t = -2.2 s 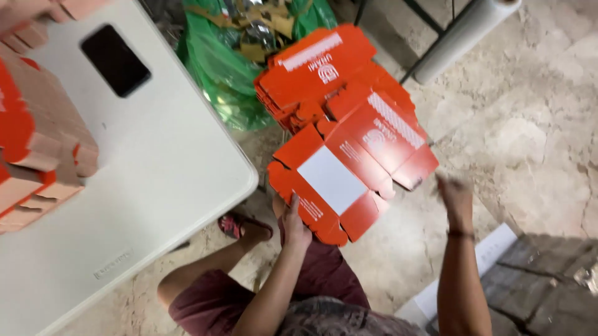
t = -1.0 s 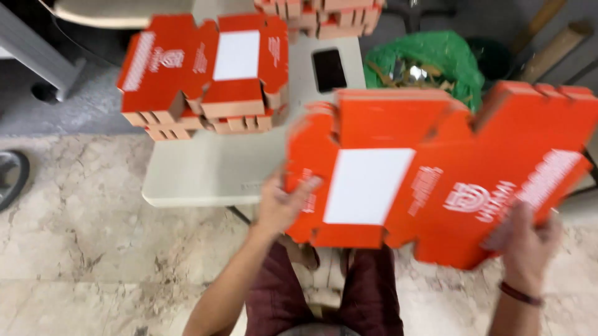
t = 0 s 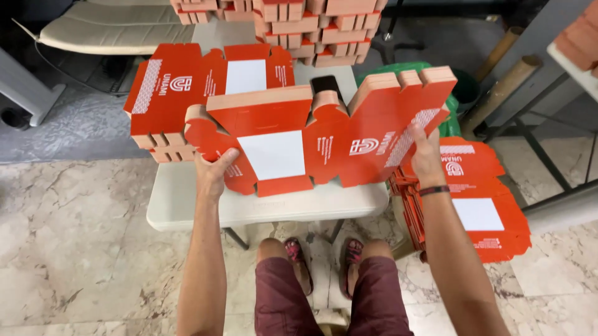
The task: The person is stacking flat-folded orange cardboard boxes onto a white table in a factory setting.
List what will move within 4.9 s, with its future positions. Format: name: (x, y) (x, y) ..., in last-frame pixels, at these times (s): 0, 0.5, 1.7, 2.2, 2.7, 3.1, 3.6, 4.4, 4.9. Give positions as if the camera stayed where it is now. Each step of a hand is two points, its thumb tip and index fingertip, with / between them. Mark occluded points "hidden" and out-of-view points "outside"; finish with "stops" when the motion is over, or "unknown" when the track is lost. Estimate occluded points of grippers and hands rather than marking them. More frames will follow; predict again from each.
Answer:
thick stack of flat orange boxes: (320, 138) (316, 133) (288, 307) (291, 297) (296, 311) (300, 312) (295, 329) (299, 321) (315, 320)
left hand: (237, 151)/(225, 139) (235, 150)/(223, 132) (219, 302)/(200, 318) unknown
right hand: (413, 126)/(418, 117) (394, 129)/(398, 114) (364, 259)/(378, 267) (294, 229)/(304, 242) (296, 237)/(315, 246) (293, 248)/(318, 252) (295, 290)/(329, 269) (286, 299)/(321, 289) (344, 317)/(346, 283)

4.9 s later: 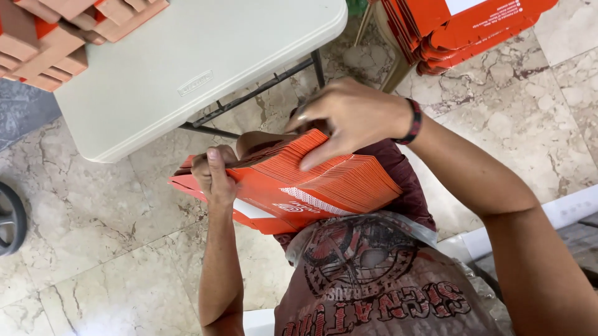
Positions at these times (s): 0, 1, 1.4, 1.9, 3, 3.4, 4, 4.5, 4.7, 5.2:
thick stack of flat orange boxes: (285, 185) (291, 198) (287, 188) (268, 190) (275, 184) stops
left hand: (212, 150)/(234, 176) (171, 188)/(199, 204) (183, 175)/(218, 194) (186, 168)/(220, 192) (189, 160)/(221, 184) (186, 161)/(219, 185) (194, 160)/(224, 184) (192, 165)/(223, 186) stops
right hand: (307, 173)/(303, 136) (356, 193)/(339, 181) (345, 173)/(327, 161) (339, 195)/(321, 166) (344, 187)/(322, 154) (339, 182)/(321, 156) (342, 186)/(319, 160) (336, 189)/(318, 161) (337, 185)/(319, 160) (340, 194)/(316, 159)

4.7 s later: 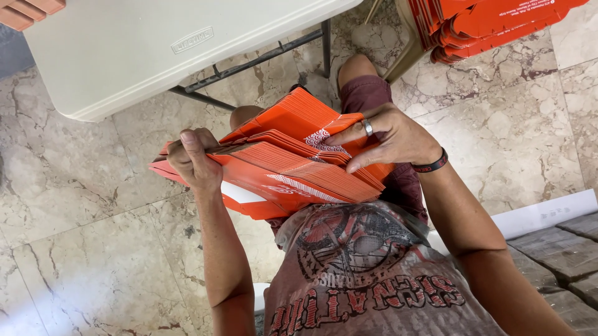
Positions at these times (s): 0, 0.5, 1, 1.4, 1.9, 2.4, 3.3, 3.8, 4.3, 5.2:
left hand: (185, 135)/(217, 161) (187, 134)/(216, 158) (187, 136)/(215, 161) (186, 136)/(214, 162) (190, 137)/(206, 165) stops
right hand: (344, 170)/(328, 142) (347, 181)/(325, 141) (342, 179)/(327, 143) (341, 171)/(327, 143) (345, 175)/(324, 141) (342, 183)/(325, 140) (336, 145)/(318, 140) (334, 187)/(318, 137) (337, 180)/(321, 138) (329, 194)/(316, 145)

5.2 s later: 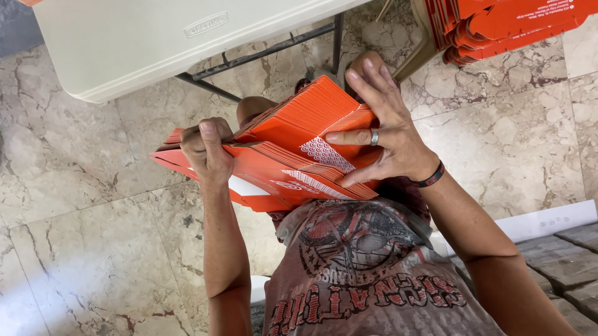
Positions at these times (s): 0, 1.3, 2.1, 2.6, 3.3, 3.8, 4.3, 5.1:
thick stack of flat orange boxes: (278, 151) (274, 154) (276, 155) (276, 155) (274, 159) (274, 162) (275, 164) (302, 131)
left hand: (205, 122)/(213, 153) (206, 126)/(213, 156) (207, 131)/(216, 160) (206, 133)/(217, 161) (206, 132)/(215, 161) (208, 145)/(221, 172) (210, 154)/(224, 176) (342, 52)/(316, 52)
right hand: (339, 186)/(330, 135) (340, 187)/(327, 147) (337, 182)/(327, 148) (338, 181)/(328, 147) (333, 168)/(322, 159) (335, 198)/(327, 162) (339, 195)/(331, 166) (371, 102)/(387, 64)

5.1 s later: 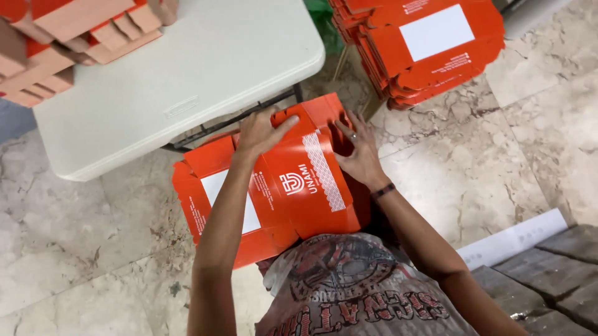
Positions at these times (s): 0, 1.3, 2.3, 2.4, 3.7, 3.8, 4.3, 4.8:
thick stack of flat orange boxes: (271, 187) (244, 201) (276, 182) (272, 182) (242, 134) (190, 60) outside (168, 14)
thin bunch of flat orange boxes: hidden (358, 89) (415, 21) (415, 18) (421, 14) stops
left hand: (295, 120)/(276, 121) (217, 33)/(209, 29) (203, 168)/(173, 165) (190, 174)/(177, 182) (138, 193)/(113, 182) (66, 145)/(29, 132) outside (41, 87)/outside
right hand: (328, 155)/(333, 125) (418, 157)/(387, 152) (469, 48)/(471, 53) (465, 48)/(471, 53) (336, 99)/(342, 75) (321, 32)/(326, 1) outside outside

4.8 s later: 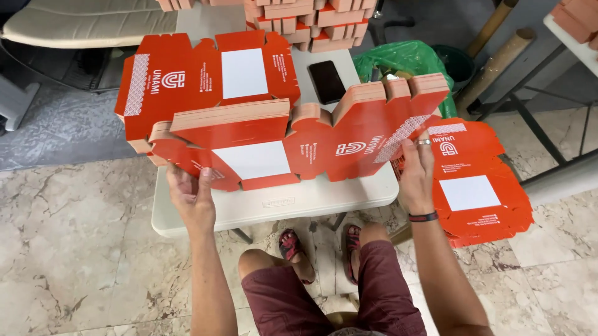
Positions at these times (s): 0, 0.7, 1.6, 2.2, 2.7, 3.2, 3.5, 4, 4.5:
thick stack of flat orange boxes: (299, 140) (252, 85) (210, 92) (207, 89) (207, 87) (241, 102) stops
left hand: (207, 170)/(175, 151) (124, 95)/(132, 81) (122, 84)/(120, 84) (130, 74)/(118, 83) (129, 64)/(100, 78) unknown
right hand: (409, 144)/(421, 123) (352, 62)/(362, 69) (286, 53)/(293, 64) (270, 49)/(288, 66) (264, 50)/(287, 58) (478, 190)/(462, 201) (522, 209)/(532, 216) (508, 183)/(516, 190) (500, 183)/(518, 190)

